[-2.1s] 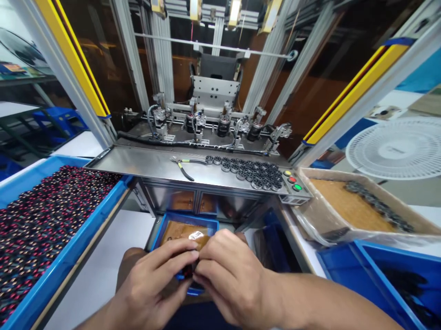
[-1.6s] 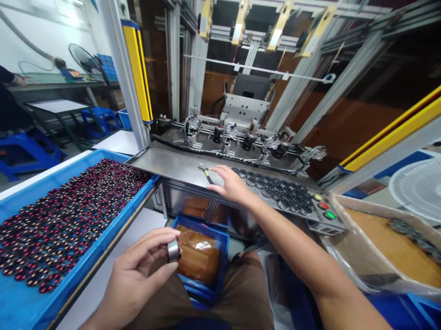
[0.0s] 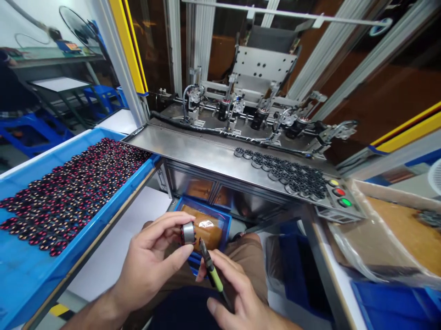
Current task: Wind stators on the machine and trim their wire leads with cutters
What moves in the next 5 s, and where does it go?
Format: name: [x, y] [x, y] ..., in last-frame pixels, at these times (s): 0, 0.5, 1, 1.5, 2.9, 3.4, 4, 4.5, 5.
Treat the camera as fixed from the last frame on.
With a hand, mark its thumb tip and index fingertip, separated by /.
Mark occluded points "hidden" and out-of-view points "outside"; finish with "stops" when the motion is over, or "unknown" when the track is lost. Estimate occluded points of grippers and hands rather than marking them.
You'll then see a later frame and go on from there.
wound stator with red coils: [188, 233] [187, 233] [185, 234] [187, 237] [185, 243] stops
green and black wire cutters: [212, 272] [210, 275] [211, 275] [211, 270] [220, 257] [233, 279] [220, 285] [215, 278] [215, 276]
left hand: [188, 244]/[190, 221] [188, 243]/[189, 221] [182, 240]/[185, 228] [184, 244]/[190, 232] [177, 253]/[182, 238] [179, 244]/[190, 238] [172, 250]/[176, 235] [173, 249]/[179, 232] [174, 247]/[178, 228]
right hand: [214, 304]/[204, 253] [213, 296]/[196, 260] [221, 300]/[201, 257] [219, 289]/[199, 253] [222, 280]/[213, 242] [234, 324]/[220, 264] outside/[205, 271] outside/[206, 260] [214, 315]/[195, 273]

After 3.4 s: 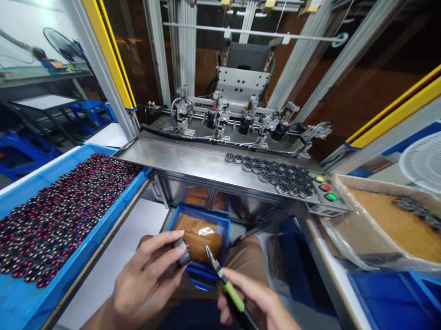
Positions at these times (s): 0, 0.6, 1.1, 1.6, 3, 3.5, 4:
wound stator with red coils: [182, 253] [181, 254] [180, 254] [181, 253] [152, 245] [155, 248] outside
green and black wire cutters: [228, 287] [216, 294] [213, 289] [214, 288] hidden hidden [204, 158]
left hand: [174, 257]/[184, 250] [168, 265]/[169, 249] [169, 263]/[171, 246] [169, 261]/[171, 241] [139, 255]/[152, 220] [147, 263]/[151, 219] [14, 261]/[1, 247]
right hand: outside/[217, 272] outside/[201, 282] outside/[202, 271] [212, 327]/[193, 285] unknown

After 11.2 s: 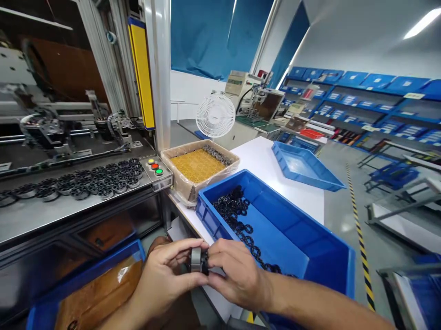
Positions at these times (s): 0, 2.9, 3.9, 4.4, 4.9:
bare steel stator core: hidden hidden hidden [163, 218] [143, 244]
left hand: [206, 279]/[203, 242] [170, 160]/[174, 150] [230, 164]/[229, 161] [171, 226]/[173, 210] [155, 260]/[154, 226]
right hand: [206, 270]/[206, 272] [237, 233]/[234, 225] [235, 240]/[235, 245] [230, 240]/[226, 245] [231, 226]/[233, 231]

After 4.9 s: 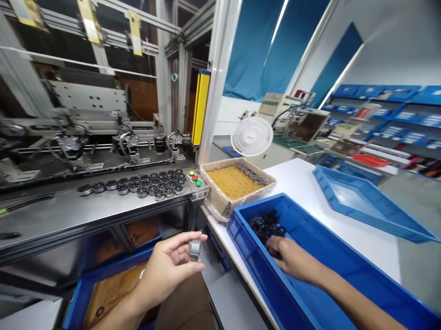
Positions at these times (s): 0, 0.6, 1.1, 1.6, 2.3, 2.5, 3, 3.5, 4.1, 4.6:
bare steel stator core: [195, 248] [245, 276] [244, 275] [245, 277] [239, 275] [233, 262] [220, 266] [244, 282] stops
black plastic end cap: hidden [256, 280] [255, 277] [254, 279] [244, 281] [234, 269] [215, 265] [239, 279] [238, 276] [236, 277]
left hand: [205, 266]/[204, 235] [255, 304]/[250, 262] [256, 304]/[251, 262] [257, 305]/[253, 263] [251, 287]/[244, 260] [236, 269]/[235, 251] [227, 278]/[231, 251] [255, 310]/[252, 265] [254, 305]/[252, 264] [254, 314]/[251, 268]
right hand: [270, 255]/[272, 262] [263, 294]/[261, 293] [258, 288]/[258, 267] [256, 291]/[256, 267] [248, 283]/[245, 257] [279, 236]/[279, 227] [291, 239]/[294, 235] [263, 286]/[258, 278] [257, 292]/[255, 272] [271, 300]/[255, 284]

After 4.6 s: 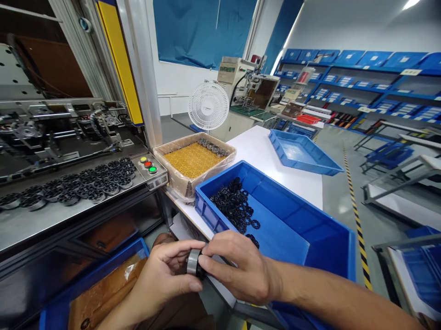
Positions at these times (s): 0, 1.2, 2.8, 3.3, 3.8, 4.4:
bare steel stator core: hidden hidden hidden hidden [217, 143] [172, 233]
left hand: [205, 291]/[204, 245] [200, 276]/[205, 243] [213, 154]/[214, 149] [231, 157]/[230, 153] [226, 148]/[223, 147] [174, 242]/[178, 216]
right hand: [220, 273]/[202, 264] [206, 277]/[199, 239] [246, 231]/[236, 230] unknown

